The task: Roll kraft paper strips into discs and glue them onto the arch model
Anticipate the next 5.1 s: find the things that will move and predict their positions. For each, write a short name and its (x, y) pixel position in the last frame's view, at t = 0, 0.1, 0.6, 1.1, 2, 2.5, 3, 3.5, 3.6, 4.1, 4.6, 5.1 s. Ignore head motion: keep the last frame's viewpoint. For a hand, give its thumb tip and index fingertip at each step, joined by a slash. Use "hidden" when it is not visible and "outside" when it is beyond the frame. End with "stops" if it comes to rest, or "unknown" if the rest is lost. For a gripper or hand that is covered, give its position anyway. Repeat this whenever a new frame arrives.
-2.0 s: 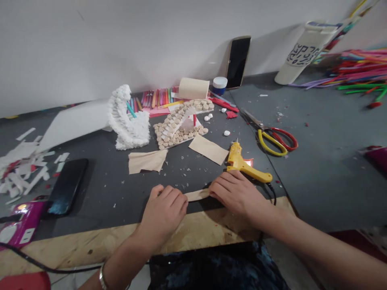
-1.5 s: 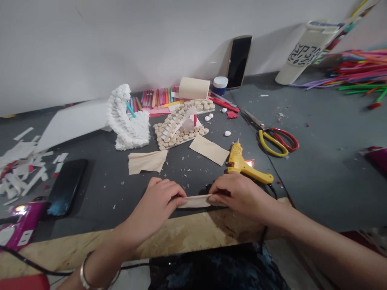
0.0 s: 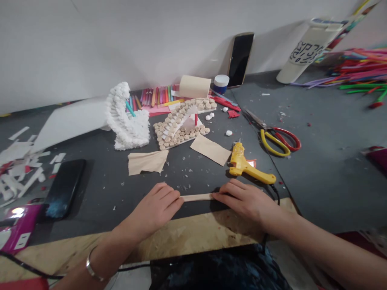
left hand: (177, 201)/(183, 202) (176, 202)/(183, 203) (185, 196)/(180, 200) (185, 193)/(186, 198) (181, 195)/(185, 200) (180, 195)/(189, 194) (181, 197)/(197, 200) (180, 195)/(192, 200) (180, 195)/(191, 199) (179, 195)/(193, 198) (178, 197)/(182, 199) (176, 204)/(180, 206)
right hand: (226, 199)/(213, 196) (227, 201)/(214, 197) (215, 192)/(218, 197) (218, 192)/(217, 196) (217, 196)/(215, 200) (220, 193)/(211, 196) (222, 199)/(203, 197) (222, 201)/(208, 198) (222, 197)/(210, 197) (221, 199)/(206, 197) (224, 198)/(212, 197) (232, 204)/(218, 200)

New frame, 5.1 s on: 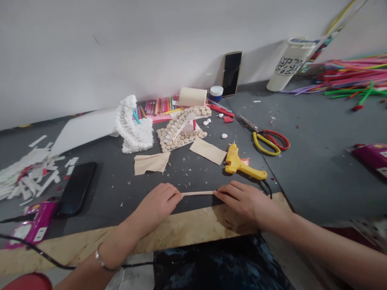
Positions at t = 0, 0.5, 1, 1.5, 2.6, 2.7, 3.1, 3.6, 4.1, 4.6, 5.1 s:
narrow folded kraft paper strip: (198, 193) (199, 193) (203, 194) (214, 189) (194, 186) (193, 186) (191, 184) stops
left hand: (177, 199)/(181, 202) (182, 194)/(183, 194) (185, 205)/(187, 206) (202, 201)/(199, 201) (191, 188)/(191, 186) stops
right hand: (229, 199)/(216, 195) (215, 191)/(220, 194) (221, 189)/(219, 189) (231, 179)/(225, 180) (197, 187)/(194, 184) (197, 188)/(193, 184) (194, 187)/(192, 183) (196, 186)/(192, 182) (194, 188)/(194, 183) (193, 188)/(193, 180) (195, 186)/(193, 183)

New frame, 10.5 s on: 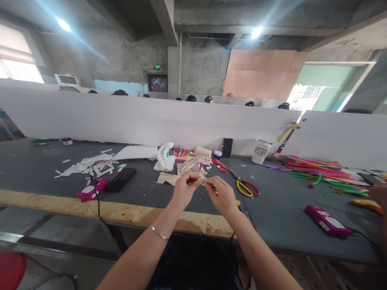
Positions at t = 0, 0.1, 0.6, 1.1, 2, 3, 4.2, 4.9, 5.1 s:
narrow folded kraft paper strip: (203, 180) (204, 180) (209, 183) (210, 187) (209, 198) (214, 200) (219, 200) (214, 198) (215, 200)
left hand: (203, 181)/(199, 180) (205, 179)/(201, 178) (210, 184)/(207, 184) (208, 188)/(213, 188) (213, 200)/(211, 197) (209, 201)/(211, 201) (219, 203)/(220, 203) (206, 199)/(212, 197) (204, 202)/(214, 198)
right hand: (206, 183)/(202, 185) (207, 183)/(205, 185) (210, 183)/(206, 188) (209, 189)/(209, 196) (212, 196)/(214, 206) (216, 200)/(215, 197) (217, 201)/(214, 206) (221, 200)/(221, 202) (221, 203)/(223, 205)

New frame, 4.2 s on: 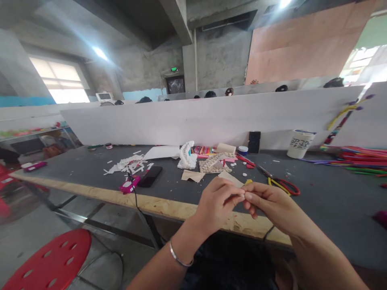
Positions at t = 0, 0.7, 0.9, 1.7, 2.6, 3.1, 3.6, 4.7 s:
narrow folded kraft paper strip: (244, 193) (238, 191) (239, 192) (236, 190) (235, 165) (229, 157) (226, 157) (226, 165)
left hand: (244, 196)/(245, 196) (229, 191)/(236, 189) (228, 194)/(238, 190) (235, 192)/(235, 192) (231, 164)/(235, 163) (227, 159)/(229, 157) (222, 157)/(225, 155) (224, 163)/(227, 165)
right hand: (242, 193)/(239, 199) (246, 193)/(246, 195) (246, 196)/(249, 198) (235, 189)/(240, 183) (235, 162)/(237, 163) (228, 154)/(233, 158) (226, 157)/(229, 161) (226, 164)/(228, 165)

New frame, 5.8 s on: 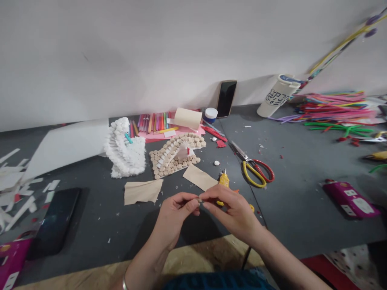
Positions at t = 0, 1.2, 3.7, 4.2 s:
right hand: (205, 200)/(201, 202) (218, 106)/(224, 102) (234, 105)/(233, 106) unknown

